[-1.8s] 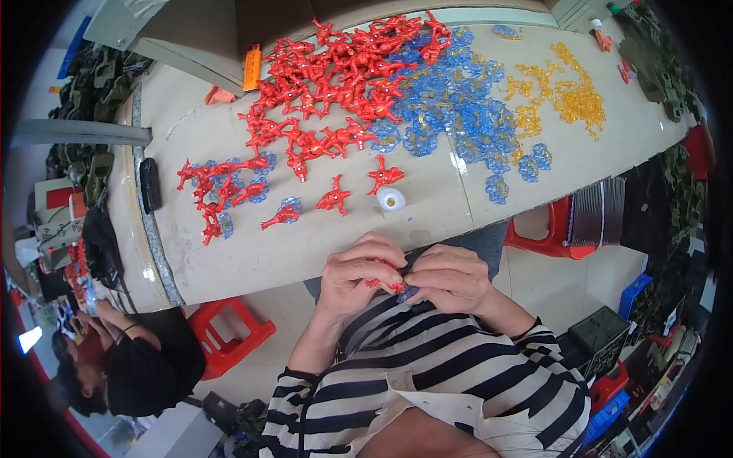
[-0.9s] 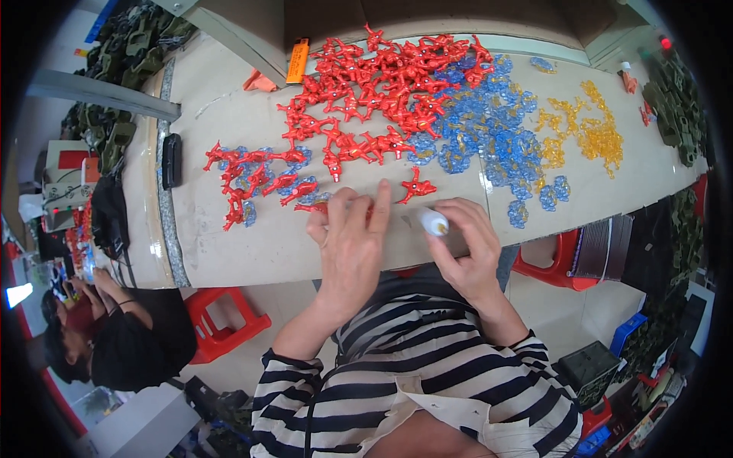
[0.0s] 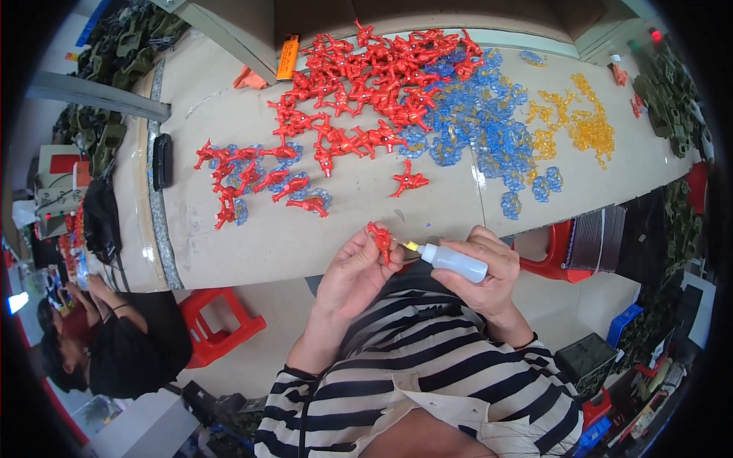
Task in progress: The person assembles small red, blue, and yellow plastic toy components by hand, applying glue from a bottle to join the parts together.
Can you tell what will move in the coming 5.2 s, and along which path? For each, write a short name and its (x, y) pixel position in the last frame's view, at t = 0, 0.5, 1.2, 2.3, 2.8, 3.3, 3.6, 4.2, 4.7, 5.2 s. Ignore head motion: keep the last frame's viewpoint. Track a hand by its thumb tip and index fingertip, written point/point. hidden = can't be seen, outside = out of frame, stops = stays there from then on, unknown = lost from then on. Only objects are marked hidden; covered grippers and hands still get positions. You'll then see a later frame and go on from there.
white glue bottle with yellow nozzle: (454, 262) (458, 263) (459, 224) (424, 204) stops
red toy figure: (381, 239) (385, 237) (388, 242) (425, 261) (417, 251) (417, 250) (420, 256) (425, 261) stops
translucent blue toy base: hidden hidden hidden (444, 267) (447, 247) (441, 247) (445, 257) (445, 268) stops
left hand: (368, 236)/(383, 232) (371, 237)/(390, 221) (376, 244)/(389, 232) (409, 259)/(424, 248) (402, 253)/(415, 242) (412, 260)/(413, 242) (418, 266)/(412, 249) (421, 269)/(415, 257) (424, 277)/(418, 271) (426, 276)/(417, 271)
right hand: (433, 272)/(445, 241) (438, 273)/(450, 244) (442, 233)/(450, 205) (450, 272)/(447, 255) (442, 268)/(447, 232) (439, 266)/(445, 247) (441, 264)/(441, 243) (440, 277)/(440, 259) stops

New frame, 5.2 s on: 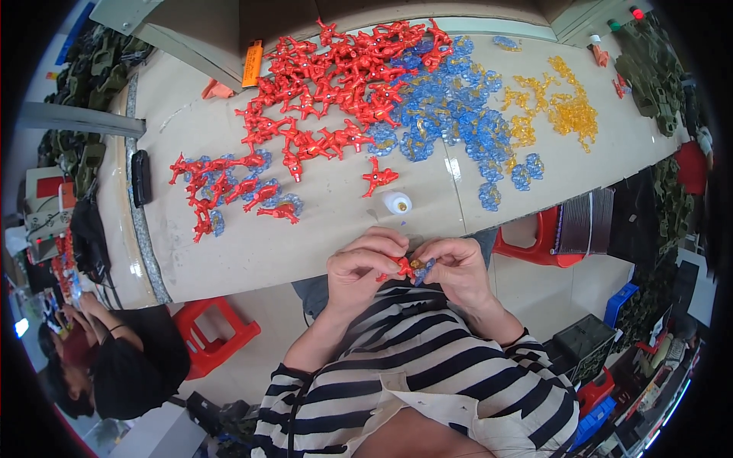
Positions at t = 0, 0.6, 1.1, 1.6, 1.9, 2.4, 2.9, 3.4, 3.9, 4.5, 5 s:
white glue bottle with yellow nozzle: (396, 203) (396, 203) (396, 203) (396, 203) (396, 203) (405, 204) (461, 243) (438, 260) (443, 257) (442, 228) (393, 202)
red toy figure: (400, 267) (395, 267) (392, 274) (391, 276) (374, 277) (310, 205) stops
translucent blue toy base: (423, 271) (414, 278) (402, 296) (407, 293) (394, 283) (315, 195) stops
red toy figure: (377, 177) (377, 177) (377, 177) (377, 177) (377, 177) (377, 176) (377, 225) (366, 236) (368, 238) (372, 243) (358, 252)
left hand: (404, 275)/(394, 272) (399, 273)/(395, 266) (394, 286)/(389, 281) (395, 282)/(397, 277) (375, 277)/(380, 267) (381, 210)/(377, 176) (375, 234)/(377, 215) (372, 245)/(366, 222) (375, 247)/(368, 222) (377, 253)/(370, 232) (368, 263)/(359, 236)
right hand: (421, 275)/(419, 256) (416, 281)/(419, 263) (404, 294)/(410, 277) (403, 291)/(406, 276) (394, 292)/(397, 272) (407, 222)/(418, 197) (444, 255)/(456, 223) (428, 267)/(437, 238) (430, 266)/(439, 236) (425, 243)/(434, 212) (455, 186)/(461, 161)

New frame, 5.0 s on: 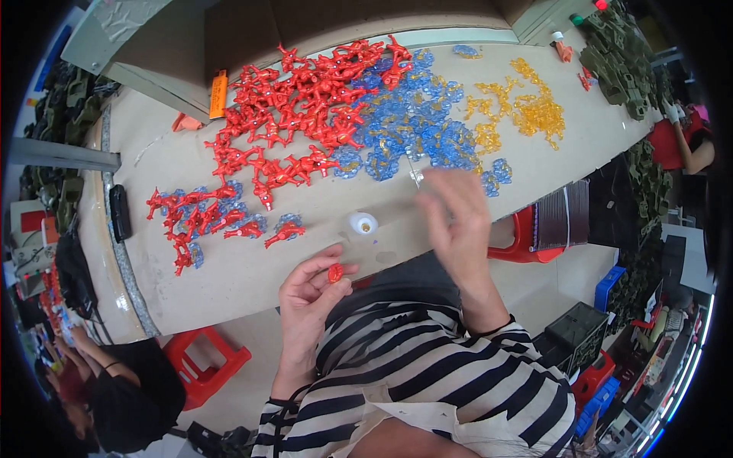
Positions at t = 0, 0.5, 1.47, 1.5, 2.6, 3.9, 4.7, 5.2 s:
red toy figure: (336, 273) (349, 278) (358, 276) (358, 276) (373, 288) (373, 282) (374, 296) (368, 300)
translucent blue toy base: hidden (410, 212) (388, 274) (392, 269) (395, 286) (399, 284) (395, 299) (385, 314)
left hand: (347, 283)/(335, 257) (348, 283)/(347, 253) (350, 284)/(360, 257) (350, 285)/(360, 259) (374, 296)/(366, 290) (374, 289)/(367, 286) (378, 300)/(372, 299) (366, 312)/(366, 312)
right hand: (426, 201)/(429, 175) (407, 228)/(417, 198) (389, 289)/(377, 260) (389, 287)/(379, 259) (396, 281)/(383, 273) (396, 287)/(392, 272) (393, 302)/(389, 279) (388, 318)/(388, 300)

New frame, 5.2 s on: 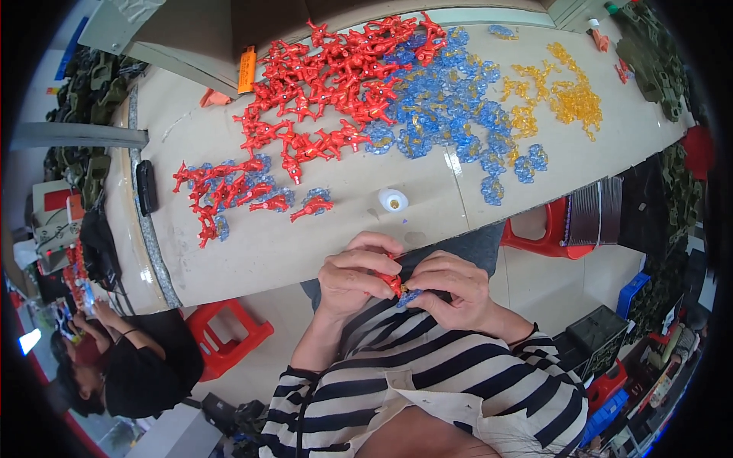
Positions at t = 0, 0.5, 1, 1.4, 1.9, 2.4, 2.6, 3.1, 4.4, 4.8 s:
white glue bottle with yellow nozzle: (393, 200) (393, 200) (393, 200) (393, 200) (393, 200) (394, 200) (395, 201) (402, 202) (421, 205) (414, 216)
red toy figure: (391, 282) (389, 285) (399, 280) (380, 288) (278, 243) hidden hidden hidden hidden hidden
translucent blue toy base: (408, 298) (400, 306) (414, 297) (399, 301) (284, 229) hidden hidden hidden hidden hidden
red toy figure: hidden hidden hidden hidden hidden (290, 161) (290, 161) (293, 171) (340, 206) (382, 231)
left hand: (388, 295)/(388, 295) (390, 295)/(386, 296) (403, 291)/(403, 289) (379, 298)/(382, 297) (346, 237)/(341, 227) (256, 199)/(261, 186) (293, 186)/(283, 168) (295, 190)/(279, 165) (331, 217)/(334, 199) (382, 247)/(373, 228)
right hand: (410, 301)/(412, 283) (405, 309)/(406, 293) (411, 295)/(415, 283) (400, 303)/(398, 284) (405, 224)/(421, 190) (399, 216)/(403, 188) (398, 213)/(398, 186) (402, 214)/(403, 189) (413, 215)/(416, 186) (396, 225)/(400, 195)

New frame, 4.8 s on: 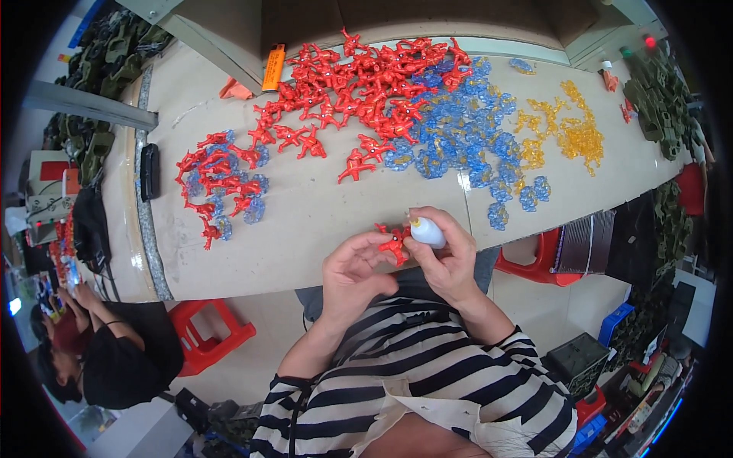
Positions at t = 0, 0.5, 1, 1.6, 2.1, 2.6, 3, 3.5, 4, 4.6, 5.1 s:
white glue bottle with yellow nozzle: (427, 232) (422, 244) (456, 270) (456, 270) (461, 264) (389, 210) stops
red toy figure: (395, 244) (393, 247) (375, 249) (377, 248) (377, 250) (366, 255) (377, 258) (392, 257) (397, 259) (397, 267) (407, 274)
translucent blue toy base: hidden hidden hidden hidden hidden hidden hidden (420, 237) (421, 244) (429, 271) (428, 274)
left hand: (393, 259)/(386, 240) (383, 248)/(385, 225) (357, 247)/(383, 236) (362, 245)/(387, 232) (365, 248)/(387, 233) (352, 256)/(365, 242) (365, 259)/(380, 247) (381, 260)/(392, 241) (385, 260)/(397, 244) (388, 270)/(394, 256) (395, 272)/(402, 266)
right hand: (408, 240)/(415, 211) (408, 255)/(413, 224) (432, 276)/(449, 245) (432, 278)/(446, 246) (437, 274)/(446, 244) (392, 225)/(395, 197) (459, 170)/(461, 154) (432, 256)/(432, 242) (432, 249)/(430, 231) (429, 271)/(424, 251) (428, 273)/(423, 258)

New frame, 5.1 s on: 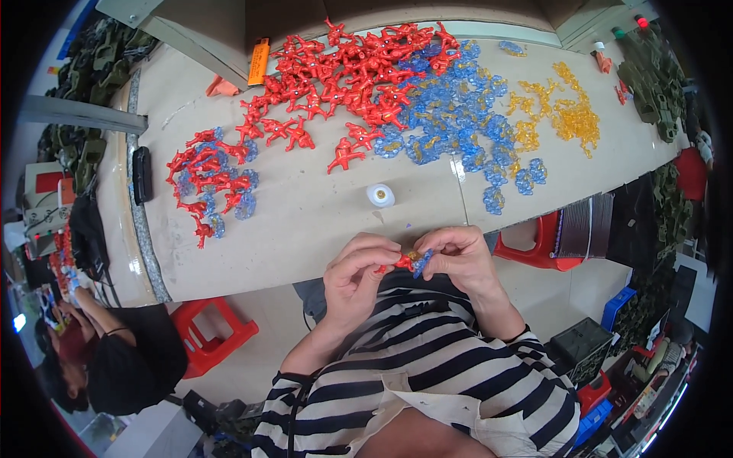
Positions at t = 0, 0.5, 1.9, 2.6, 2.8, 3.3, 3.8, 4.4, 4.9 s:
white glue bottle with yellow nozzle: (380, 196) (380, 196) (380, 196) (380, 196) (380, 196) (380, 196) (380, 196) (382, 197) (453, 246)
red toy figure: (401, 263) (398, 265) (387, 275) (380, 273) (380, 276) (385, 272) (374, 270) (276, 203) (276, 203)
translucent blue toy base: (423, 263) (417, 267) (398, 294) (390, 292) (395, 295) (401, 290) (392, 285) (284, 197) (284, 197)
red toy figure: (344, 155) (344, 155) (344, 155) (344, 155) (344, 155) (344, 155) (344, 155) (351, 152) (363, 223)
left hand: (389, 262)/(395, 256) (385, 259)/(394, 255) (388, 276)/(382, 276) (384, 278)/(378, 276) (384, 279)/(384, 282) unknown
right hand: (423, 262)/(417, 247) (418, 267)/(413, 251) (400, 295)/(405, 278) (394, 293)/(395, 279) (396, 294)/(401, 279) (401, 287)/(403, 273) (393, 286)/(395, 269) (383, 211)/(391, 182) (428, 254)/(442, 220)

